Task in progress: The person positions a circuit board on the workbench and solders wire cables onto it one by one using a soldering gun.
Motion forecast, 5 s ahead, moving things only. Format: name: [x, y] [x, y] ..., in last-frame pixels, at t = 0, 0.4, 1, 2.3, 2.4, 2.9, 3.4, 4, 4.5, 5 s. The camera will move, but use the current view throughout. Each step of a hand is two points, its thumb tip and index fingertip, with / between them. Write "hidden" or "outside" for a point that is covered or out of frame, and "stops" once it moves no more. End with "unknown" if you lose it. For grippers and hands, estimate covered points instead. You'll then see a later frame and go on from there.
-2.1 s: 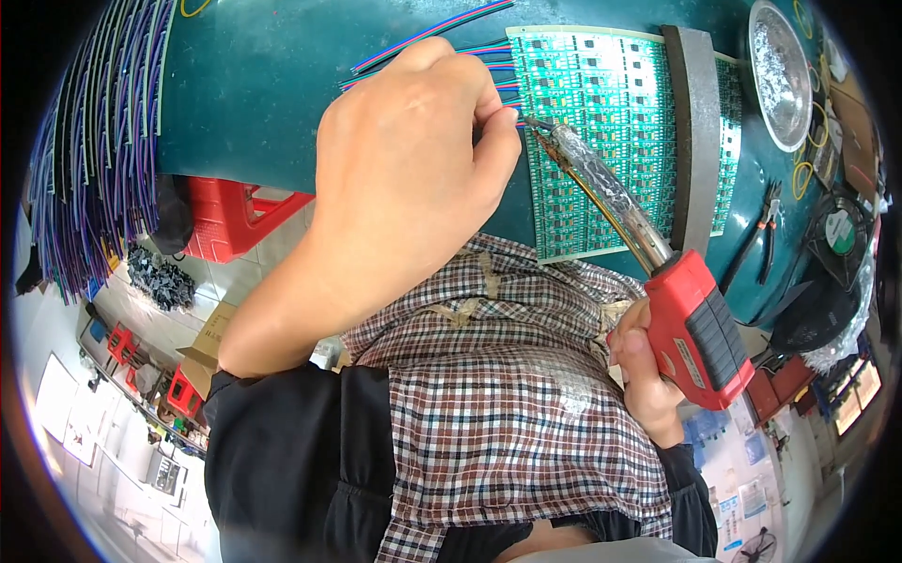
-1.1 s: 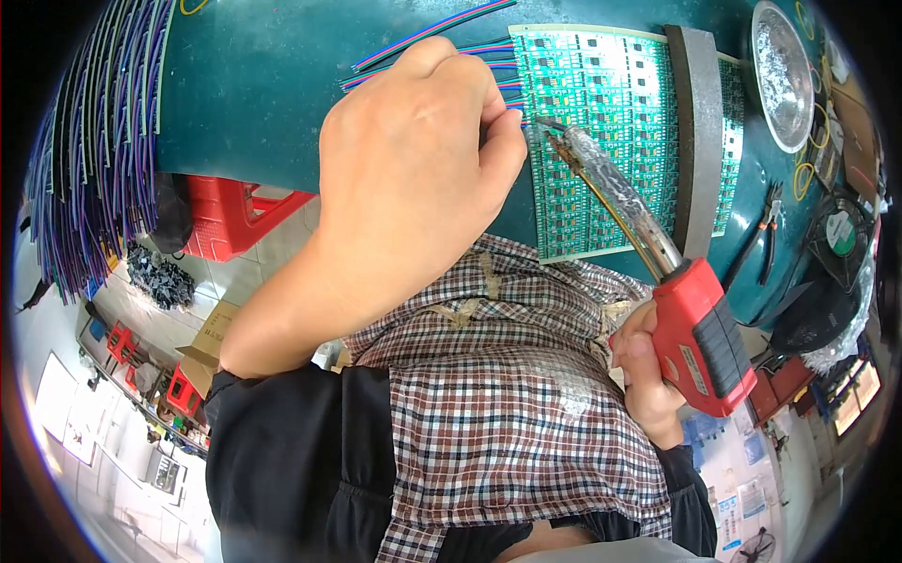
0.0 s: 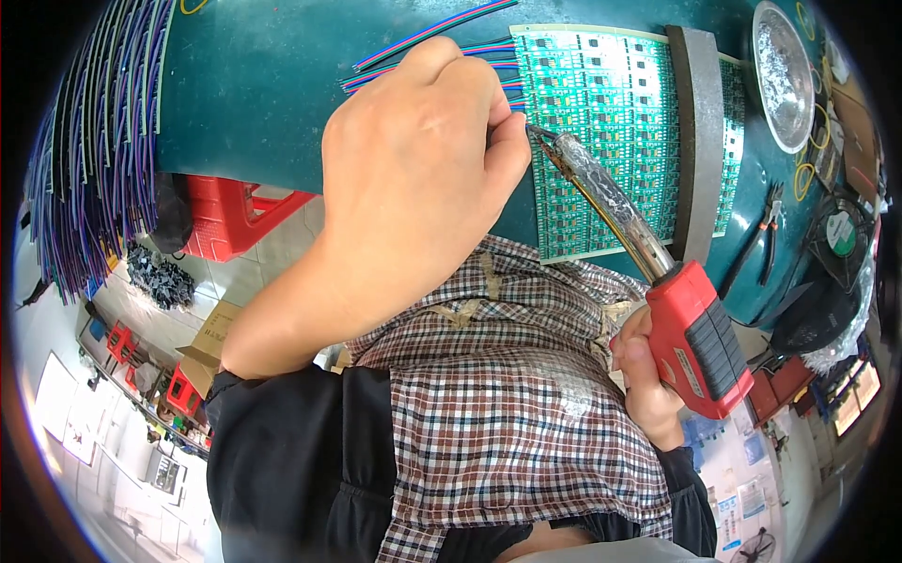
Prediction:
red soldering gun: [682, 298] [697, 304] [701, 302] [682, 302] [680, 301] [684, 303] [678, 303] [685, 308] stops
multicolored ribbon wire: [490, 128] [494, 128] [447, 136] stops
multicolored ribbon wire: [433, 28] [433, 28] [453, 23] [472, 146] [472, 146] [478, 145] stops
left hand: [503, 117]/[476, 123] [503, 116]/[476, 122] [507, 13]/[482, 0] [498, 129]/[476, 138] stops
right hand: [623, 339]/[634, 337] [627, 346]/[640, 322] [632, 344]/[649, 311] [619, 342]/[629, 335] [619, 340]/[630, 335] [623, 342]/[634, 335] [618, 343]/[631, 346] stops

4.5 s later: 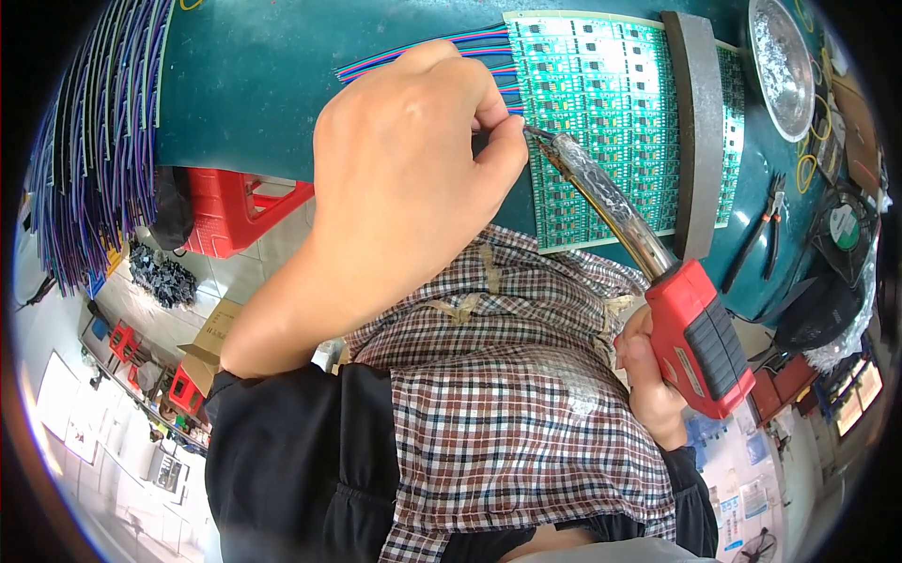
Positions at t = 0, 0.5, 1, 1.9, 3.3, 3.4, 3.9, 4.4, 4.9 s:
red soldering gun: [682, 298] [685, 305] [692, 307] [826, 252] [676, 299] [676, 299] [680, 302] [677, 305] [681, 311]
left hand: [498, 121]/[468, 125] [498, 120]/[469, 122] [500, 121]/[471, 122] [468, 26]/[456, 11] [495, 130]/[470, 139] stops
right hand: [625, 340]/[638, 340] [628, 343]/[636, 337] [628, 343]/[637, 344] [782, 262]/[794, 246] [617, 339]/[625, 330] [614, 341]/[622, 328] [623, 337]/[628, 339] [620, 339]/[629, 336] [624, 345]/[629, 344]

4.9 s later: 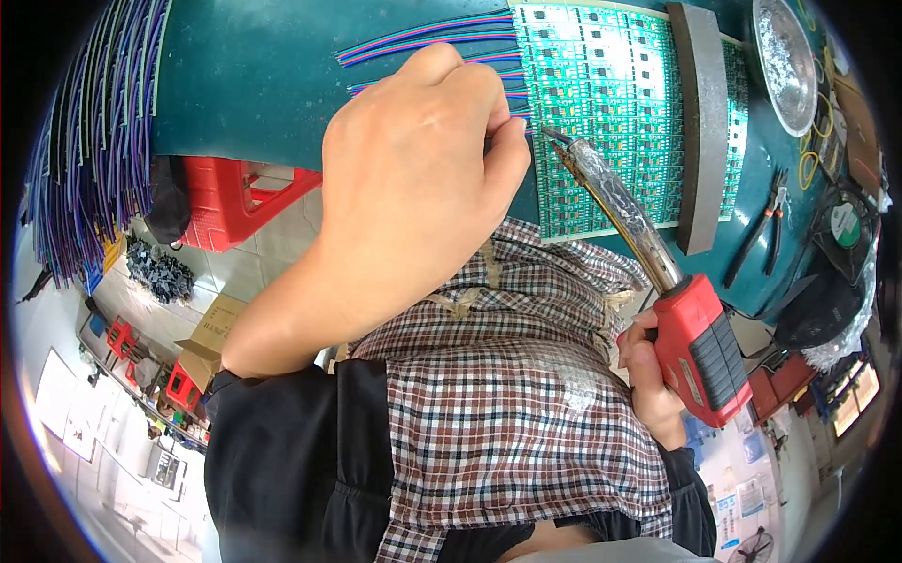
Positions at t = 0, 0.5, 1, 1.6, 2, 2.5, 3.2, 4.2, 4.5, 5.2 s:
multicolored ribbon wire: [489, 138] [491, 139] [486, 138] [485, 138] [487, 139] [488, 138] [449, 136] [449, 136] hidden hidden
multicolored ribbon wire: hidden hidden hidden hidden hidden hidden hidden outside [486, 144] [482, 144]
left hand: [500, 120]/[474, 131] [500, 123]/[477, 132] [499, 123]/[474, 130] [500, 124]/[469, 128] [502, 125]/[475, 131] [501, 126]/[474, 131] outside outside [505, 130]/[484, 133] [503, 132]/[477, 142]
right hand: [628, 344]/[633, 343] [626, 341]/[636, 342] [629, 343]/[631, 341] [633, 342]/[639, 343] [614, 355]/[624, 327] [619, 352]/[630, 333] [628, 345]/[642, 328] [630, 340]/[641, 330] [628, 347]/[647, 325] [625, 339]/[627, 333]

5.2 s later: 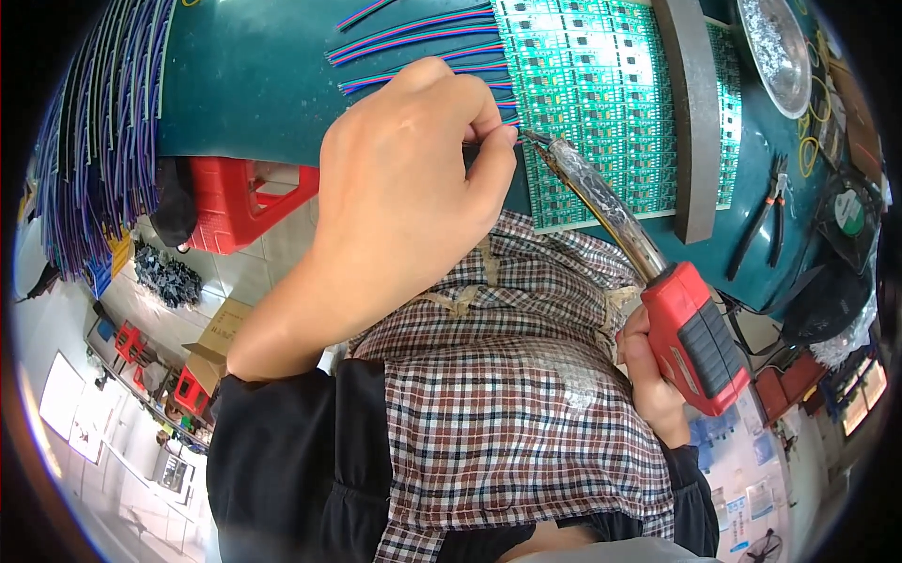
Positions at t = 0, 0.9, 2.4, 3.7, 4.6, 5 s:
red soldering gun: [675, 298] [675, 301] [689, 309] [726, 306] [747, 301] [749, 299]
multicolored ribbon wire: [474, 142] [476, 143] hidden [456, 127] hidden hidden
right hand: [626, 338]/[628, 331] [611, 348]/[619, 327] [629, 339]/[641, 341] [642, 343]/[662, 308] [675, 337]/[685, 297] [679, 337]/[686, 296]

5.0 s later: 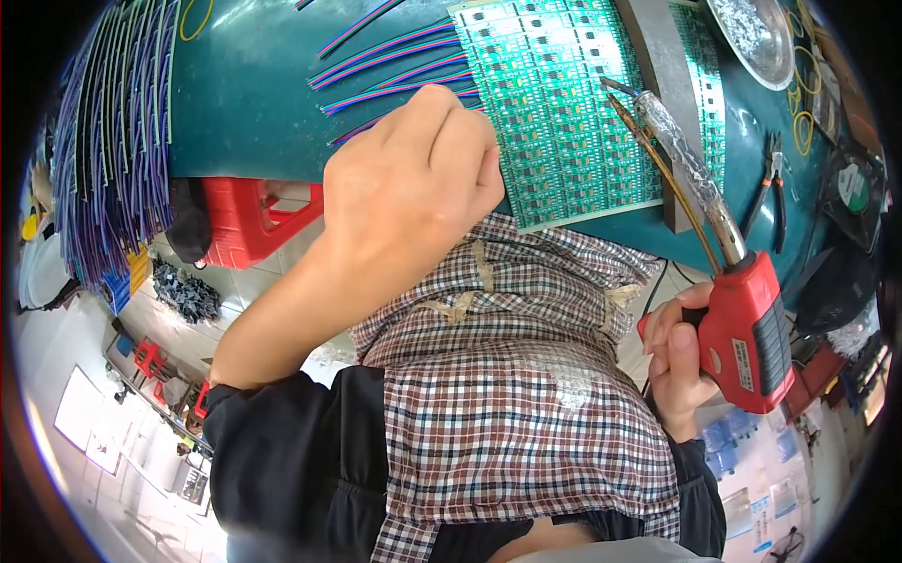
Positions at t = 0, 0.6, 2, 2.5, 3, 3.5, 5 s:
red soldering gun: [744, 287] [747, 280] [726, 289] [679, 295] [674, 292] [687, 298] [803, 187]
left hand: [464, 147]/[474, 143] [463, 154]/[473, 143] [465, 153]/[455, 134] [471, 149]/[457, 140] [475, 148]/[464, 144] [473, 148]/[461, 145] [481, 124]/[462, 123]
right hand: [672, 330]/[680, 289] [675, 325]/[683, 284] [657, 332]/[669, 297] [616, 348]/[622, 325] [614, 343]/[620, 319] [630, 335]/[636, 331] [769, 210]/[755, 196]

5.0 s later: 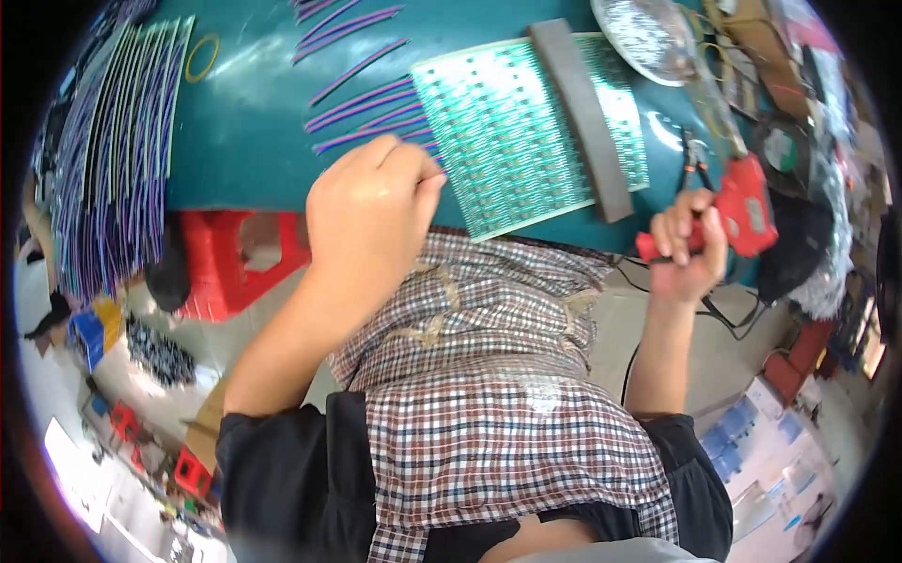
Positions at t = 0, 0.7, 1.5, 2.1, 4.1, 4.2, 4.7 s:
red soldering gun: [743, 183] [733, 174] [707, 146] [730, 154] [736, 108] [697, 124] [667, 145]
left hand: [437, 178]/[420, 179] [444, 158]/[429, 155] outside [697, 305]/[852, 302] [699, 357]/[740, 342] [699, 365]/[741, 351] [704, 382]/[746, 374]
right hand: [713, 213]/[698, 204] [708, 193]/[692, 176] [689, 163]/[672, 147] [716, 177]/[693, 154] [716, 159]/[723, 143] [696, 180]/[712, 145] [681, 204]/[698, 157]

